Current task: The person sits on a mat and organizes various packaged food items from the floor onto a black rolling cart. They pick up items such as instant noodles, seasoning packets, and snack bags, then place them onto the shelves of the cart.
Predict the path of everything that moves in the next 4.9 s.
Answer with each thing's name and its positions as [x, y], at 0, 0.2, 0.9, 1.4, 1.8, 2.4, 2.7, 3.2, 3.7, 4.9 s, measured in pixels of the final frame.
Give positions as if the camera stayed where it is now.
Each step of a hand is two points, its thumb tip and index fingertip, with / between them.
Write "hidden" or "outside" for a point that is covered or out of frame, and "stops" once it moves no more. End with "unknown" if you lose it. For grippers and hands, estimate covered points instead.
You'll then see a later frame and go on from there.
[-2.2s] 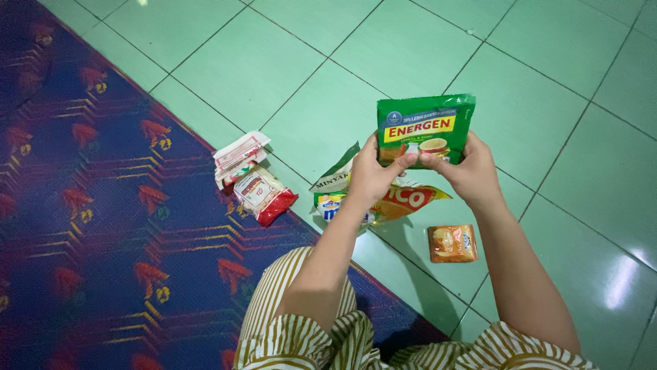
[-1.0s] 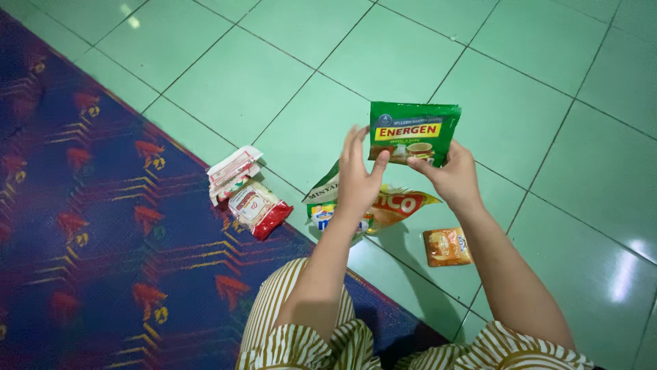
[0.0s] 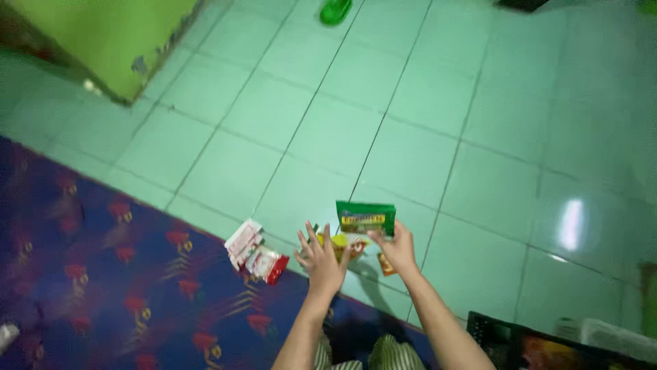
green Energen sachets: [365, 219] [399, 240] [539, 343] outside outside outside outside outside outside outside
left hand: [350, 248]/[326, 226] [384, 269]/[364, 234] [488, 345]/[498, 298] [510, 348]/[523, 304] [502, 341]/[510, 299] [497, 338]/[506, 296] [498, 338]/[507, 297] [499, 338]/[510, 296] [497, 337]/[507, 297] [495, 337]/[504, 299]
right hand: [370, 233]/[376, 224] [406, 258]/[413, 247] [531, 363]/[551, 358] outside outside outside outside outside outside outside

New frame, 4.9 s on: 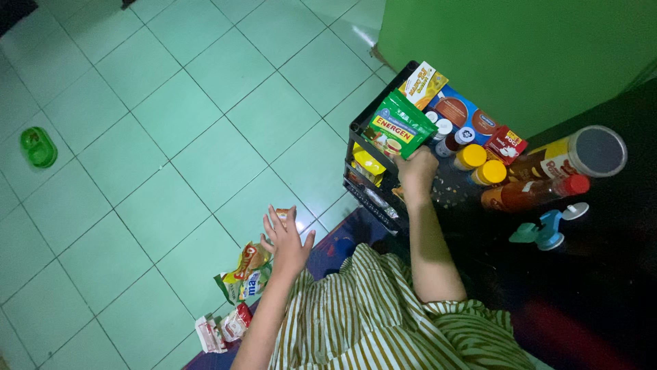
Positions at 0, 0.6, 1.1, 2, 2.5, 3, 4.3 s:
green Energen sachets: [396, 129] [398, 135] [401, 142] [401, 142] hidden hidden hidden
yellow Sunco oil pouch: [249, 260] [249, 260] [249, 260] [249, 260] [249, 260] [249, 260] [229, 265]
left hand: [314, 234]/[294, 209] [308, 233]/[286, 208] [309, 238]/[280, 213] [316, 243]/[281, 219] [334, 248]/[304, 222] [323, 277]/[294, 253] [226, 270]/[227, 267]
right hand: [393, 155]/[406, 153] [399, 158]/[415, 165] [372, 191]/[402, 169] [373, 221]/[391, 194] [360, 236]/[372, 207] [320, 258]/[326, 236] [236, 258]/[238, 256]

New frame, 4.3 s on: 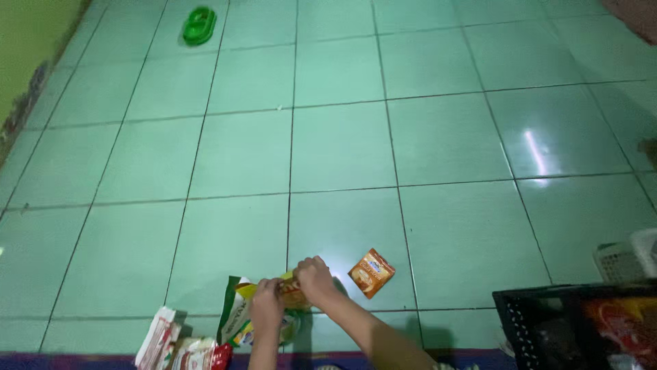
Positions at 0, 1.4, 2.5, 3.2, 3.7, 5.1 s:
yellow Sunco oil pouch: [291, 292] outside [611, 332] [610, 303] [600, 313] [596, 319]
left hand: [277, 287]/[280, 281] [484, 369]/[490, 363] [526, 300]/[547, 304] [553, 304]/[530, 288] [565, 335]/[562, 311] [461, 332]/[467, 325]
right hand: [297, 279]/[300, 277] outside [565, 359]/[575, 342] [594, 325]/[604, 322] [558, 314]/[575, 322] [546, 275]/[555, 263]

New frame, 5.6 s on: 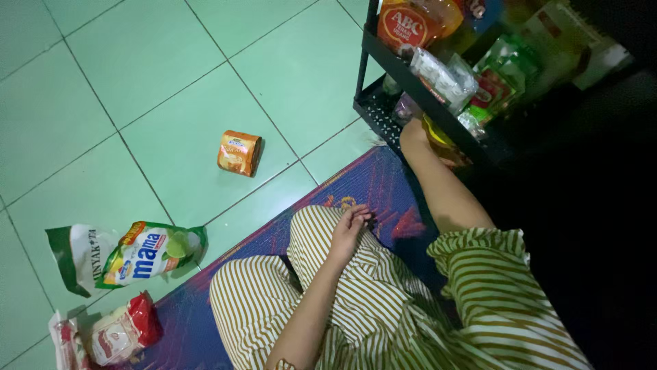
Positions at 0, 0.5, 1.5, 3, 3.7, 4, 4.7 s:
yellow Sunco oil pouch: [439, 138] [442, 145] [430, 138] [434, 139] [429, 150] stops
green Mama dish soap pouch: [150, 253] [150, 253] [150, 253] [150, 253] [150, 253] [146, 255] [169, 216]
left hand: [361, 217]/[365, 208] [364, 216]/[368, 208] [417, 120]/[417, 108] [276, 264]/[276, 251] [176, 309]/[175, 299] [166, 330]/[164, 321] [61, 271]/[52, 270]
right hand: [413, 129]/[419, 118] [404, 137]/[409, 130] [432, 160]/[450, 141] [405, 162]/[401, 144] [242, 221]/[227, 198] [143, 251]/[111, 223] [180, 201]/[174, 198]

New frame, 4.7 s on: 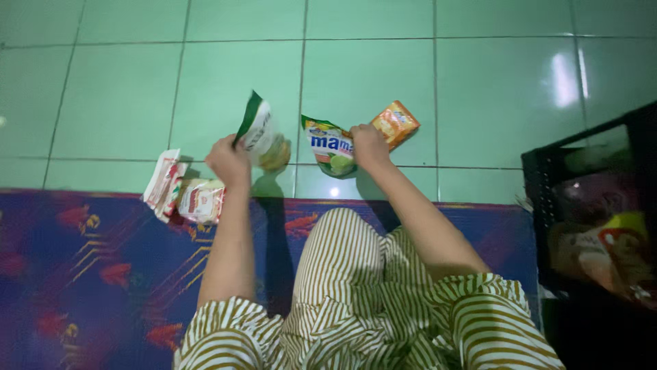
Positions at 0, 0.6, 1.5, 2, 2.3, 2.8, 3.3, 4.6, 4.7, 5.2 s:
white and green Minyakita oil pouch: [262, 134] [394, 194] [592, 176] [592, 177] [591, 174] [555, 183] [476, 177] [614, 175] [597, 172] [608, 172]
green Mama dish soap pouch: [331, 147] [357, 133] stops
left hand: [242, 139]/[236, 135] [379, 162]/[394, 159] [479, 214]/[470, 175] [468, 214]/[458, 179] [476, 217]/[466, 184] [571, 189]/[560, 177] [483, 180]/[473, 165] [609, 186]/[629, 152] [601, 186]/[607, 153] [625, 182]/[625, 170]
right hand: [357, 143]/[354, 136] [412, 206]/[412, 191] [607, 203]/[604, 199] [605, 204]/[585, 210] [601, 196]/[589, 200] [580, 211]/[584, 194] [560, 154]/[552, 165] [579, 199]/[618, 199] [580, 206]/[619, 202] [610, 217]/[636, 217]

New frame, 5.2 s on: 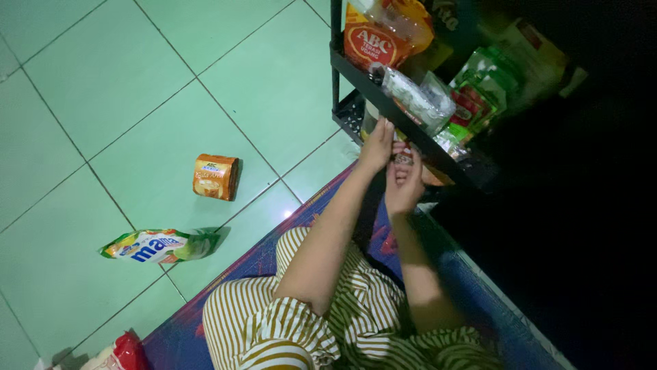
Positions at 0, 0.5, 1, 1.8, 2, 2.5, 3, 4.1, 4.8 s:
white and green Minyakita oil pouch: [378, 125] [383, 131] [385, 135] [353, 143] stops
green Mama dish soap pouch: [158, 247] [158, 247] [158, 247] [158, 247] [158, 247] [173, 224] [313, 147] [346, 105] [348, 109]
left hand: [390, 127]/[388, 115] [370, 209]/[377, 202] [355, 220]/[362, 215] [238, 255]/[239, 243] [209, 268]/[204, 261] [211, 264]/[203, 256] [202, 270]/[193, 262] [205, 265]/[196, 258] [207, 265]/[197, 257]
right hand: [393, 164]/[408, 152] [402, 137]/[402, 144] [409, 139]/[408, 147] [355, 160]/[369, 158] [196, 225]/[204, 190] [202, 218]/[216, 220] [333, 158]/[333, 151] [366, 107]/[364, 105] [362, 113]/[362, 117]

